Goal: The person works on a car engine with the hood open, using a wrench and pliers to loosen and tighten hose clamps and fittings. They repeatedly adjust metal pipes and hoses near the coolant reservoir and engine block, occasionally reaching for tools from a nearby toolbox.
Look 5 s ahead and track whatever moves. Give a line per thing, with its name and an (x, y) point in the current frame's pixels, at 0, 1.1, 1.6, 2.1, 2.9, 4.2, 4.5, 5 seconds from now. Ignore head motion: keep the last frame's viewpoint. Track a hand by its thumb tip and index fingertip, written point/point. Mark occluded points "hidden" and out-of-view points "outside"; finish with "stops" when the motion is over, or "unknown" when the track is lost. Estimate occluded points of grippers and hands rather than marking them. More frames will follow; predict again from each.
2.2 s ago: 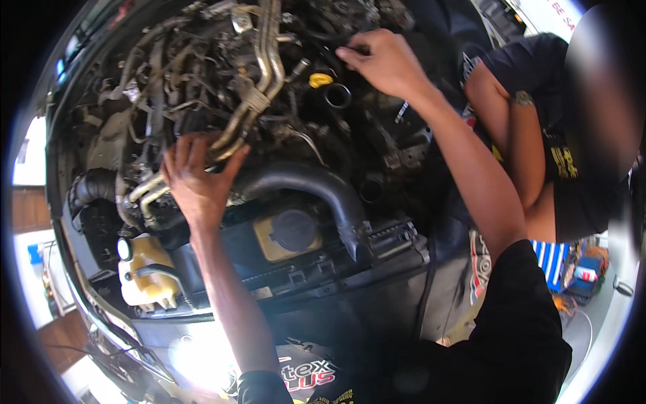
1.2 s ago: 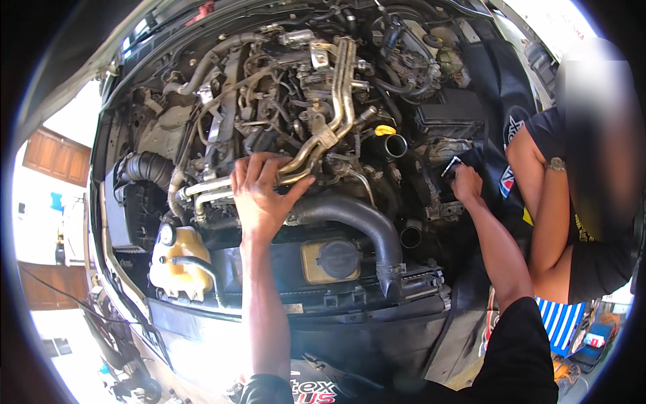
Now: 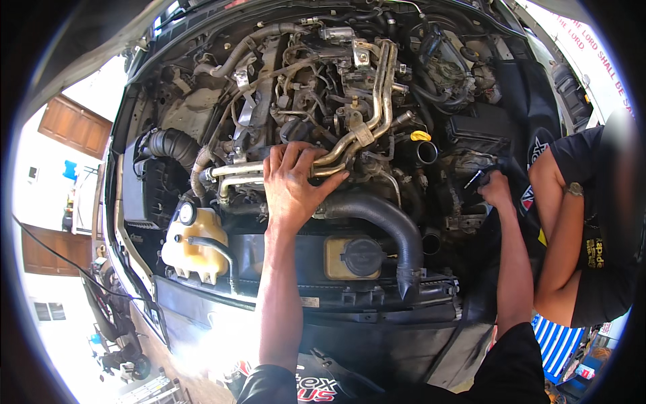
left hand: (341, 174)/(322, 153) (337, 52)/(333, 79) (322, 54)/(332, 80) (341, 66)/(347, 67) (332, 60)/(323, 62) (350, 164)/(345, 131) stops
right hand: (481, 189)/(487, 182) (493, 174)/(496, 173) unknown

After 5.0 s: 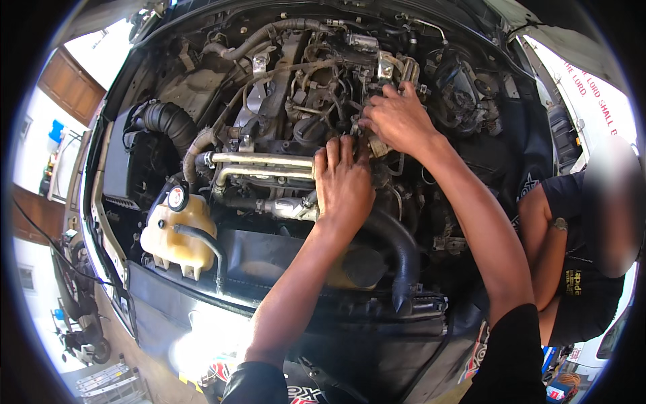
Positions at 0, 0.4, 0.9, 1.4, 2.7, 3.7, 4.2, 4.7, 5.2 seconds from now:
right hand: (370, 123)/(371, 114) (371, 121)/(377, 113) (369, 122)/(379, 115) (481, 197)/(488, 195) (382, 52)/(390, 52) (392, 48)/(398, 45) (391, 50)/(395, 48) (382, 46)/(406, 53) (382, 48)/(401, 48)

